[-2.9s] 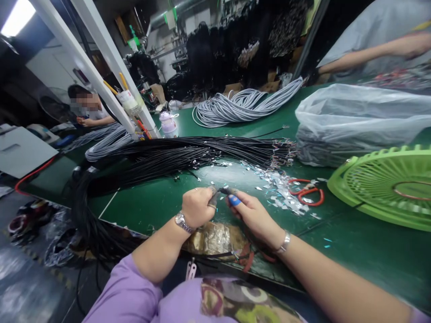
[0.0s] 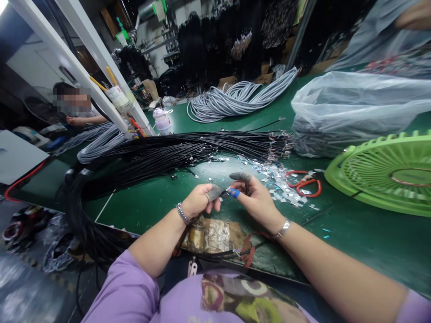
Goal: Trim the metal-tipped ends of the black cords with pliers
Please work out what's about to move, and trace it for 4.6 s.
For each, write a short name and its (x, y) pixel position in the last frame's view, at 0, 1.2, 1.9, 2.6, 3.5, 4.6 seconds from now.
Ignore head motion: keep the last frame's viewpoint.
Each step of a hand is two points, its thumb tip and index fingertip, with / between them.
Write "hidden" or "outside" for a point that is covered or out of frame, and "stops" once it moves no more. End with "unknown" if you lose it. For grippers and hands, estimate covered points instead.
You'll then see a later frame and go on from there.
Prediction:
red-handled cutting pliers: (248, 191) (252, 197) (243, 198) (244, 205) (248, 210) (234, 194)
black cord with metal tip: (206, 203) (204, 202) (211, 198) (211, 197) (205, 193) (203, 202)
left hand: (227, 190)/(218, 200) (223, 188)/(216, 194) (220, 195)/(218, 197) (226, 193)/(219, 197) (215, 188)/(212, 189) (223, 184)/(214, 188)
right hand: (228, 189)/(231, 177) (235, 183)/(232, 179) (224, 191)/(225, 190) (224, 193)/(228, 192) (227, 186)/(229, 188) (226, 189)/(225, 195)

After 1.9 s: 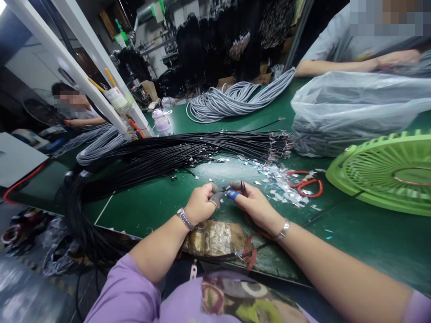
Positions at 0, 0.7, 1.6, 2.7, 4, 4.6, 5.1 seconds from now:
red-handled cutting pliers: (244, 199) (245, 206) (249, 211) (235, 196) (251, 200) (245, 193) (245, 194)
black cord with metal tip: (211, 199) (212, 199) (205, 194) (204, 203) (204, 205) (211, 202) (212, 203)
left hand: (221, 196)/(218, 199) (227, 195)/(220, 198) (215, 189)/(212, 190) (224, 185)/(215, 190) (223, 194)/(217, 198) (220, 199)/(217, 203) (222, 202)/(219, 206)
right hand: (224, 193)/(226, 191) (225, 194)/(229, 193) (228, 187)/(230, 189) (226, 190)/(225, 196) (233, 191)/(230, 183) (231, 196)/(223, 186) (231, 196)/(223, 190)

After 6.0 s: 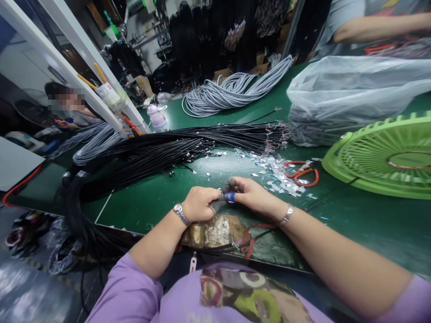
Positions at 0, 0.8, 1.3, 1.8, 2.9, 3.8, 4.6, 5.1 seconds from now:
red-handled cutting pliers: (238, 191) (239, 191) (248, 206) (245, 214) (244, 209) (249, 202) (236, 190) (244, 206)
black cord with metal tip: (213, 202) (203, 203) (200, 202) (201, 201) (201, 200) (200, 198) (209, 193) (208, 189)
left hand: (221, 204)/(214, 207) (223, 192)/(217, 198) (220, 200)/(215, 199) (219, 205)/(214, 201) (219, 203)/(214, 200) (217, 184)/(211, 188) (216, 191)/(216, 194) (211, 189)/(213, 189)
right hand: (223, 197)/(226, 193) (223, 194)/(224, 195) (228, 191)/(228, 202) (227, 205)/(228, 215) (226, 202)/(232, 209) (225, 182)/(230, 192) (236, 191)/(224, 190) (226, 173)/(226, 185)

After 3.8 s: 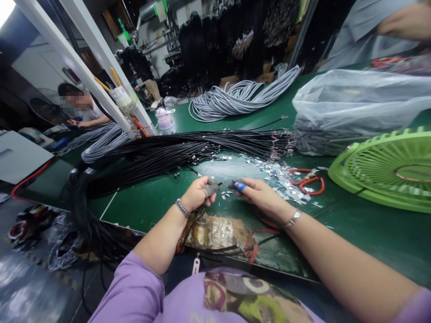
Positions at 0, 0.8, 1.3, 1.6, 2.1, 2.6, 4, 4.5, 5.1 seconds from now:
red-handled cutting pliers: (255, 206) (241, 194) (249, 210) (245, 203) (246, 204) (245, 202) (240, 201) (239, 204) (239, 205)
black cord with metal tip: (205, 199) (214, 195) (213, 191) (216, 195) (218, 193) (217, 194) (212, 192) stops
left hand: (223, 187)/(216, 190) (221, 194)/(221, 196) (216, 192)/(218, 192) (214, 196)/(218, 193) (213, 198)/(218, 193) (213, 197)/(220, 192) (216, 190)/(216, 188) stops
right hand: (231, 185)/(236, 195) (241, 195)/(229, 193) (232, 176)/(231, 188) (226, 186)/(231, 191) (227, 183)/(233, 191) (227, 185)/(230, 191) (228, 192)/(220, 193) (227, 192)/(227, 202) (227, 191)/(229, 201)

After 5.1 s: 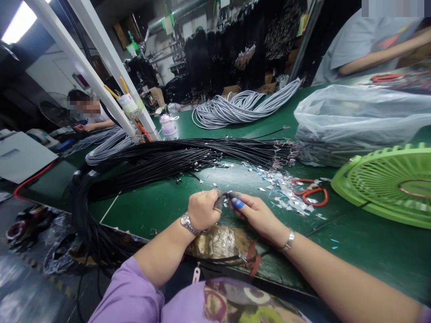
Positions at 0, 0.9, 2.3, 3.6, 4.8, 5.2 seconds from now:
red-handled cutting pliers: (241, 214) (241, 209) (243, 201) (256, 206) (250, 208) (240, 198)
black cord with metal tip: (215, 201) (207, 209) (215, 206) (208, 207) (215, 203) (208, 207)
left hand: (218, 198)/(218, 198) (229, 190)/(219, 200) (232, 207)/(225, 208) (226, 193)/(219, 199) (229, 198)/(223, 204) (227, 188)/(218, 196)
right hand: (230, 198)/(231, 209) (229, 200)/(220, 201) (235, 200)/(240, 206) (239, 190)/(239, 191) (233, 192)/(238, 200) (236, 198)/(229, 192)

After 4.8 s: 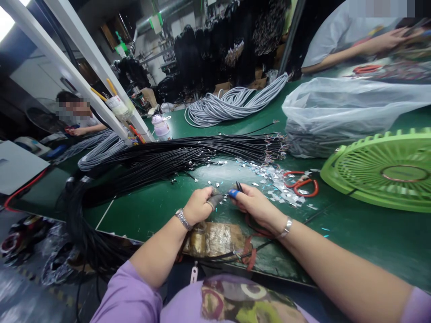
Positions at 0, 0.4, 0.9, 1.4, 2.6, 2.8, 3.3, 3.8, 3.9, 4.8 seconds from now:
red-handled cutting pliers: (244, 205) (235, 195) (236, 193) (241, 193) (244, 203) (244, 203) (242, 203) (244, 208) (245, 206) (233, 195)
black cord with metal tip: (210, 201) (203, 206) (202, 206) (209, 205) (211, 202) (211, 200) (212, 200) (210, 201) (209, 200) (208, 197)
left hand: (223, 196)/(218, 202) (220, 186)/(212, 194) (220, 187)/(213, 194) (229, 196)/(220, 198) (226, 191)/(217, 199) (224, 190)/(218, 198) (226, 193)/(221, 199) (227, 196)/(218, 201) (226, 194)/(217, 199) (224, 190)/(215, 196)
right hand: (226, 189)/(232, 197) (230, 195)/(223, 190) (229, 193)/(223, 193) (227, 192)/(228, 195) (227, 190)/(233, 194) (229, 188)/(231, 193) (231, 190)/(229, 194) (224, 192)/(229, 193) (225, 189)/(229, 191) (228, 196)/(219, 193)

